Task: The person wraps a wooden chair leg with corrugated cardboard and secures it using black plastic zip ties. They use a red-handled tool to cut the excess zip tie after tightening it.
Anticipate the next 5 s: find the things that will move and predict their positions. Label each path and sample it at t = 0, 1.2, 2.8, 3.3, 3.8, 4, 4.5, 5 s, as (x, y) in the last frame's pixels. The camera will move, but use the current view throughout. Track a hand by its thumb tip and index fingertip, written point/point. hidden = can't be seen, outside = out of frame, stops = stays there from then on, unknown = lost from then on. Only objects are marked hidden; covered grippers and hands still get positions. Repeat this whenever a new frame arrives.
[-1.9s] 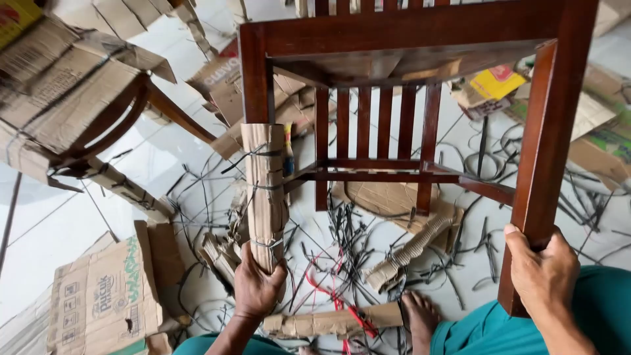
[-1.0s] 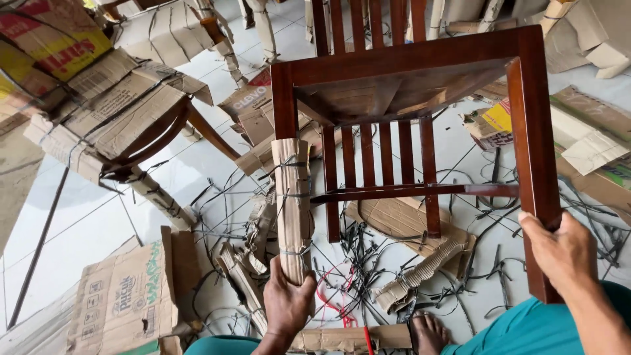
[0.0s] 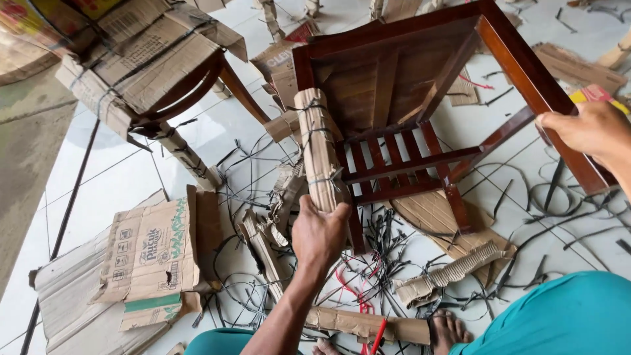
dark wooden chair: (389, 118) (370, 141) (376, 111) stops
long folded cardboard sleeve: (365, 324) (365, 324) (365, 324) (365, 324) (353, 305) (361, 312) (520, 149) (560, 84)
flat brown cardboard sheet: (449, 227) (449, 227) (510, 140) (540, 136) stops
left hand: (340, 212)/(325, 212) (281, 202)/(268, 197) unknown
right hand: (536, 114)/(575, 125) (535, 140)/(523, 134) (515, 161)/(519, 152) unknown

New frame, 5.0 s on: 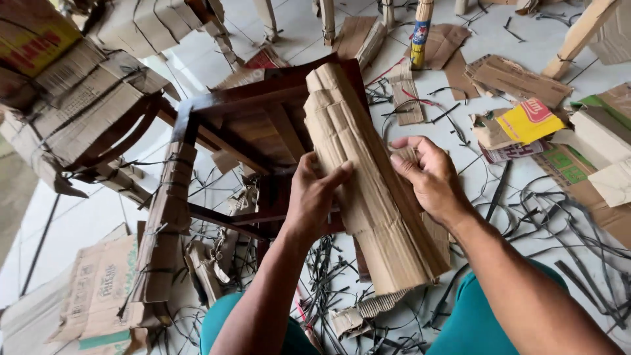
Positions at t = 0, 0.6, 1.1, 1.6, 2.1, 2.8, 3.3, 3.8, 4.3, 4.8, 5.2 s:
long folded cardboard sleeve: (370, 182) (373, 175) (370, 172) (365, 170) (372, 174) (371, 172) (372, 171) (369, 176) stops
black plastic tie strip: hidden hidden hidden hidden hidden hidden (464, 256) (447, 177) (352, 213) (368, 210) (371, 204)
left hand: (354, 164)/(333, 156) (360, 162)/(355, 158) (381, 193)/(352, 170) (370, 182)/(351, 170) (382, 188)/(352, 177) (371, 182)/(366, 180) (376, 187)/(371, 186) (347, 196)/(332, 184) (348, 216)/(354, 218) (365, 227)/(370, 235) (360, 223)/(364, 233)
right hand: (393, 158)/(394, 145) (384, 160)/(376, 155) (358, 154)/(375, 129) (351, 108)/(363, 78) (343, 101)/(375, 80) (433, 235)/(437, 236) (458, 268)/(461, 269) (448, 175)/(441, 172) (369, 227)/(365, 224) (371, 216)/(374, 225) (381, 219)/(372, 225)

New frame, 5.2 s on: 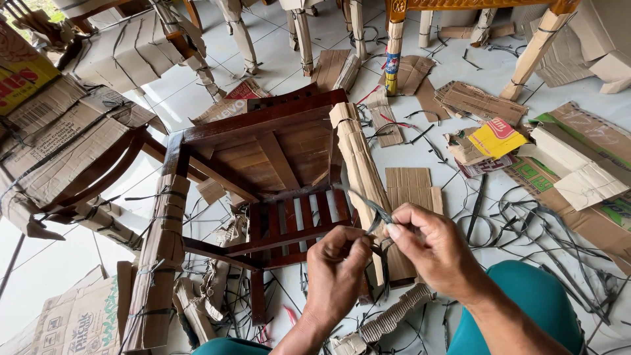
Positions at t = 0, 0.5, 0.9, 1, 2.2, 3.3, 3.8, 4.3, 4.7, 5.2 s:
black plastic tie strip: (377, 219) (244, 234) (306, 265) (319, 279) (351, 255) (374, 260) (371, 262) (371, 258) stops
left hand: (367, 238)/(372, 248) (229, 215)/(232, 222) (312, 265)/(313, 278) (325, 276)/(321, 293) (352, 263)/(352, 268) (376, 267)/(381, 260) (375, 266)/(379, 259) (371, 258)/(376, 258) (376, 243)/(372, 252) (374, 245)/(369, 256)
right hand: (389, 231)/(380, 239) (574, 155)/(576, 167) (488, 206)/(483, 174) (427, 268)/(404, 226) (403, 256)/(397, 244) (394, 244)/(386, 213) (391, 244)/(397, 214) (392, 245)/(396, 217) (393, 230)/(383, 233) (397, 225)/(383, 228)

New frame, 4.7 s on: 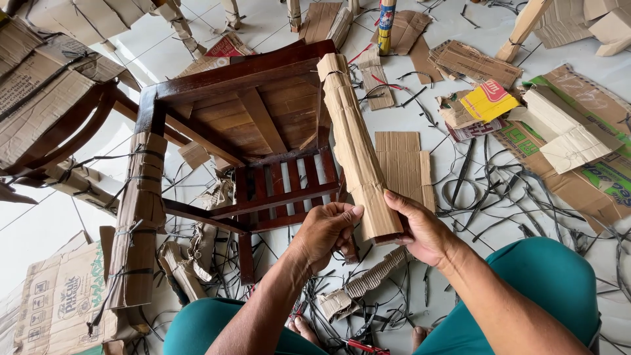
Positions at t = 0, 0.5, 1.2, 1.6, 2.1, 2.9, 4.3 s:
black plastic tie strip: (353, 219) (353, 219) (350, 216) (370, 216) (389, 216) (412, 231) (376, 191)
left hand: (363, 205)/(358, 214) (360, 207)/(356, 218) (356, 214)/(348, 214) (356, 229)/(373, 229) (382, 222)/(381, 221) (399, 213)/(402, 216) (390, 196)/(386, 222)
right hand: (380, 191)/(370, 195) (385, 186)/(370, 190) (385, 196)/(401, 161) (388, 203)/(376, 186) (384, 196)/(371, 184) (435, 236)/(433, 255) (398, 201)/(391, 199)

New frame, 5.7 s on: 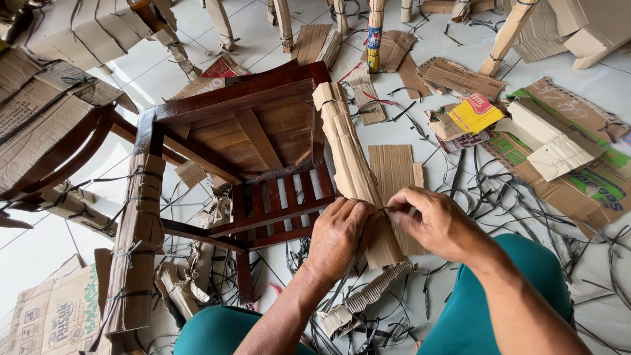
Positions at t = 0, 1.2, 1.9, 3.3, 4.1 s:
black plastic tie strip: (380, 210) (376, 211) (366, 221) (347, 209) (361, 198)
left hand: (377, 214)/(372, 215) (372, 218)/(371, 221) (358, 222)/(356, 226) (347, 204)/(355, 220) (367, 203)/(363, 215)
right hand: (391, 218)/(387, 215) (387, 206)/(375, 203) (403, 201)/(410, 214) (386, 205)/(382, 227) (371, 212)/(376, 229)

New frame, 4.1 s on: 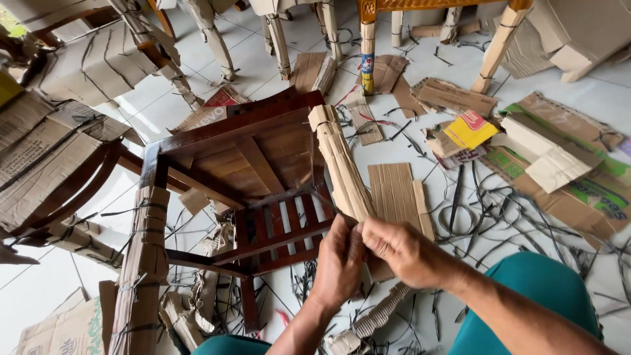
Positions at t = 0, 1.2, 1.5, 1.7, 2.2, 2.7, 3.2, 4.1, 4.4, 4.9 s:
black plastic tie strip: (357, 225) (373, 229) (372, 229) (365, 237) (364, 237) (365, 244) stops
left hand: (363, 229)/(360, 242) (359, 231)/(348, 219) (358, 232)/(347, 221) (365, 238)/(354, 221) (362, 248)/(340, 214) (359, 254)/(338, 219) (362, 248)/(340, 227) (350, 245)/(341, 244) (350, 243)/(356, 251) (361, 249)/(363, 242)
right hand: (367, 239)/(373, 255) (380, 235)/(377, 239) (378, 235)/(378, 242) (371, 243)/(370, 243) (366, 233)/(365, 235) (370, 244)/(369, 242) (369, 238)/(371, 239) (379, 235)/(391, 243) (383, 238)/(373, 215) (374, 243)/(375, 254)

